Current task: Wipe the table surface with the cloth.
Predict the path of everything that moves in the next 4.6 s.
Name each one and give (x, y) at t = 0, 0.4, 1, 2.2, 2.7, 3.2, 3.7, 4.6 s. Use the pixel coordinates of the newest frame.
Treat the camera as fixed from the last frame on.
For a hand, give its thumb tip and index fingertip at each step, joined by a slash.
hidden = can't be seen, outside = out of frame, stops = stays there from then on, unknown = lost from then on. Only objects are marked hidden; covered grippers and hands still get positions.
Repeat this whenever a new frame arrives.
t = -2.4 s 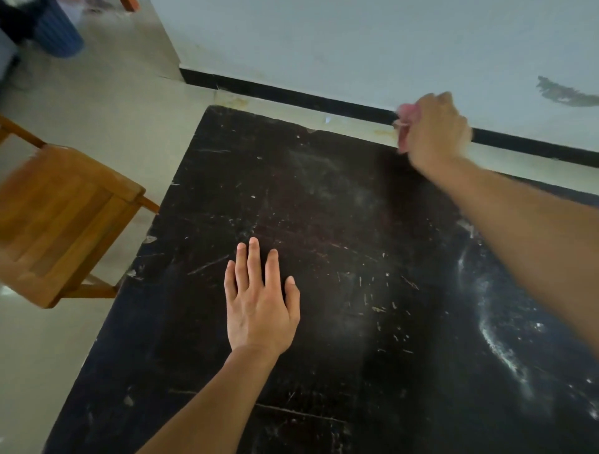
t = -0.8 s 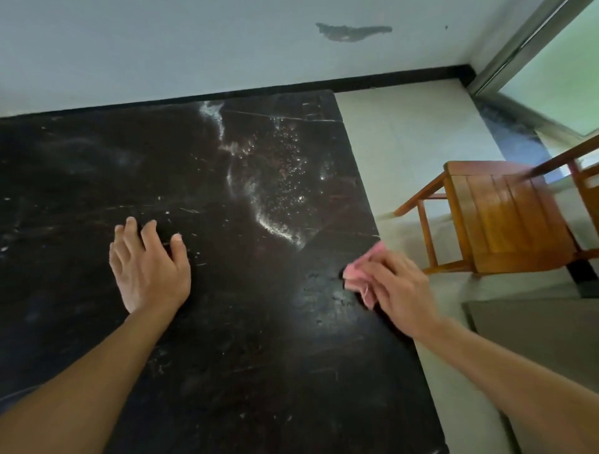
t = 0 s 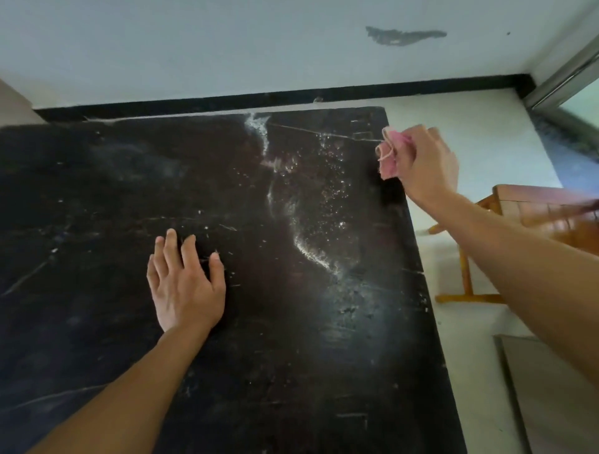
pink cloth: (391, 153) (338, 237) (305, 223) (275, 172) (246, 164) (254, 107) (295, 226) (421, 127)
right hand: (401, 137)/(402, 145) (336, 225)/(342, 222) (306, 212)/(312, 211) (271, 150)/(278, 151) (241, 149)/(253, 149) (252, 103)/(265, 99) (293, 220)/(296, 218) (411, 102)/(412, 105)

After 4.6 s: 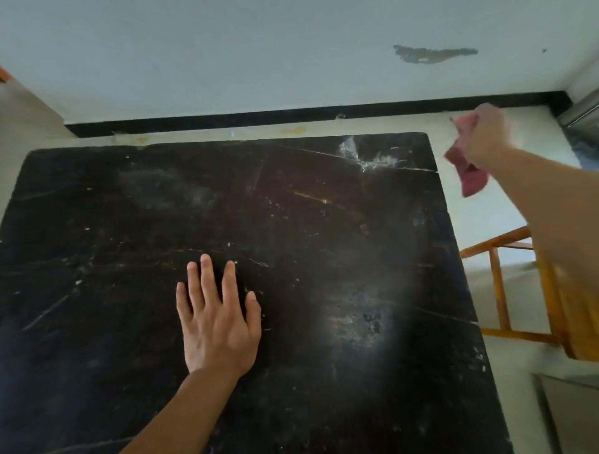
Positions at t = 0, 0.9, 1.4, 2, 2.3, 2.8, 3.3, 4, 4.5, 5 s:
pink cloth: (467, 157) (369, 152) (405, 98) (368, 97) (295, 161) (333, 168) (237, 158) outside outside outside
left hand: (247, 294)/(224, 268) (251, 295)/(231, 270) (250, 288)/(230, 268) (250, 287)/(231, 266) (250, 293)/(232, 268) (253, 292)/(237, 270) (27, 298)/(16, 277) (8, 298)/outside outside outside
right hand: (457, 131)/(457, 134) (359, 139)/(372, 166) (404, 90)/(402, 113) (369, 93)/(365, 112) (276, 170)/(262, 156) (324, 162)/(322, 144) (197, 149)/(217, 127) outside outside outside

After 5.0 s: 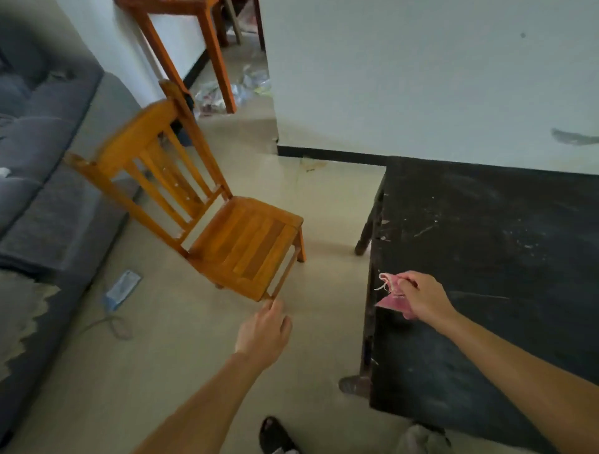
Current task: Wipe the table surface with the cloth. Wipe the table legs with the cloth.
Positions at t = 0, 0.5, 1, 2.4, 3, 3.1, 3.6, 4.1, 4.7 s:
pink cloth: (395, 296) (402, 330) outside (365, 418) (368, 430) (356, 410) (356, 417) (343, 383) (347, 388)
left hand: (290, 313)/(287, 306) (300, 300)/(300, 293) (298, 341)/(309, 333) (358, 369)/(373, 359) (360, 368)/(373, 359) (359, 369)/(373, 360) (359, 374)/(373, 360) (360, 370)/(375, 358) (358, 367)/(372, 360)
right hand: (399, 282)/(393, 283) (384, 312)/(401, 312) outside (357, 425)/(368, 427) (371, 431)/(382, 434) (364, 414)/(375, 411) (360, 419)/(372, 418) (339, 387)/(346, 387) (339, 387)/(346, 384)

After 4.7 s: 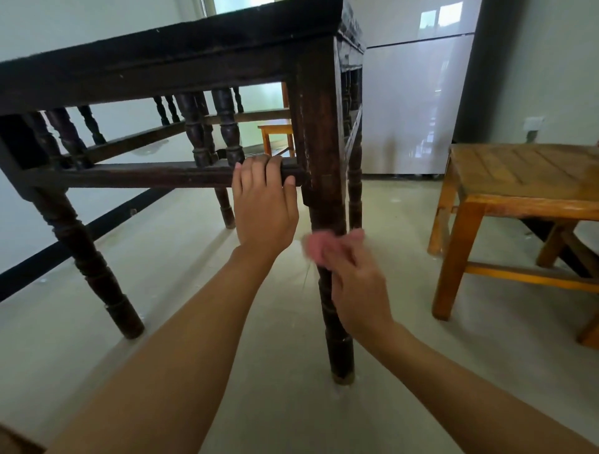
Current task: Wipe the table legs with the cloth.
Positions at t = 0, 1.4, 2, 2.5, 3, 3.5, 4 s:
pink cloth: (328, 246) (363, 250) (362, 278) (339, 287) (340, 311) (329, 309) (353, 295)
left hand: (286, 174)/(275, 163) (284, 171)/(273, 158) (288, 172)/(276, 159) (283, 173)/(273, 159) (287, 173)/(274, 157) (306, 173)/(276, 156) (322, 183)/(278, 156)
right hand: (329, 269)/(322, 252) (368, 232)/(364, 226) (368, 275)/(360, 269) (343, 300)/(335, 293) (354, 295)/(354, 294) (316, 318)/(317, 319) (359, 290)/(362, 284)

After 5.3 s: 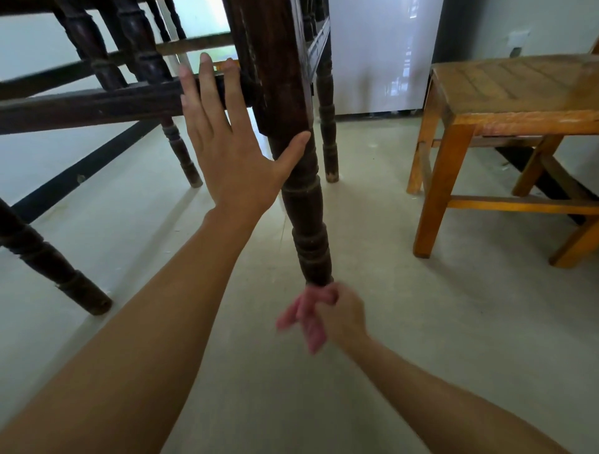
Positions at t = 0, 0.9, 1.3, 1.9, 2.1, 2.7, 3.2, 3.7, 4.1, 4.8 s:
pink cloth: (308, 316) (336, 273) (343, 302) (344, 294) (321, 317) (293, 371) (345, 301) (347, 312) (268, 352) outside
left hand: (305, 119)/(224, 69) (303, 118)/(225, 78) (298, 116)/(225, 87) (326, 216)/(277, 168) (326, 215)/(279, 173) (330, 216)/(278, 176) (317, 198)/(310, 167) (324, 192)/(319, 167) (323, 189)/(318, 163) (276, 324)/(275, 302)
right hand: (320, 308)/(317, 297) (322, 279)/(327, 263) (340, 289)/(343, 291) (348, 284)/(351, 286) (321, 311)/(323, 313) (298, 353)/(303, 352) (346, 297)/(352, 291) (352, 299)/(352, 305) (283, 346)/(282, 345) outside

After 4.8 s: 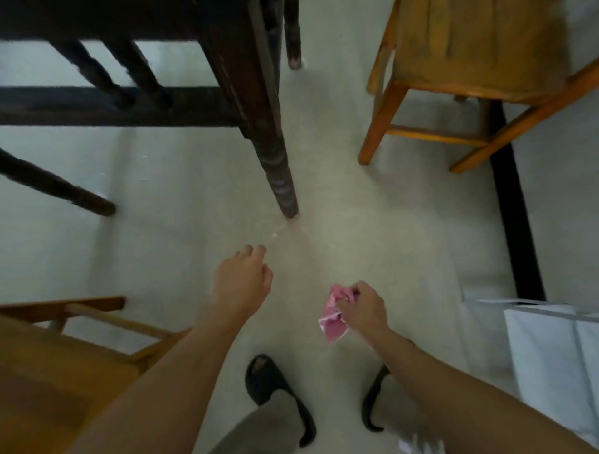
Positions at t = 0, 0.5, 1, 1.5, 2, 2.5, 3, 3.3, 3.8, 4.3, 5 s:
pink cloth: (337, 312) outside hidden hidden hidden hidden hidden hidden outside outside outside
left hand: (265, 263)/(262, 248) outside unknown
right hand: (340, 299)/(347, 300) outside unknown

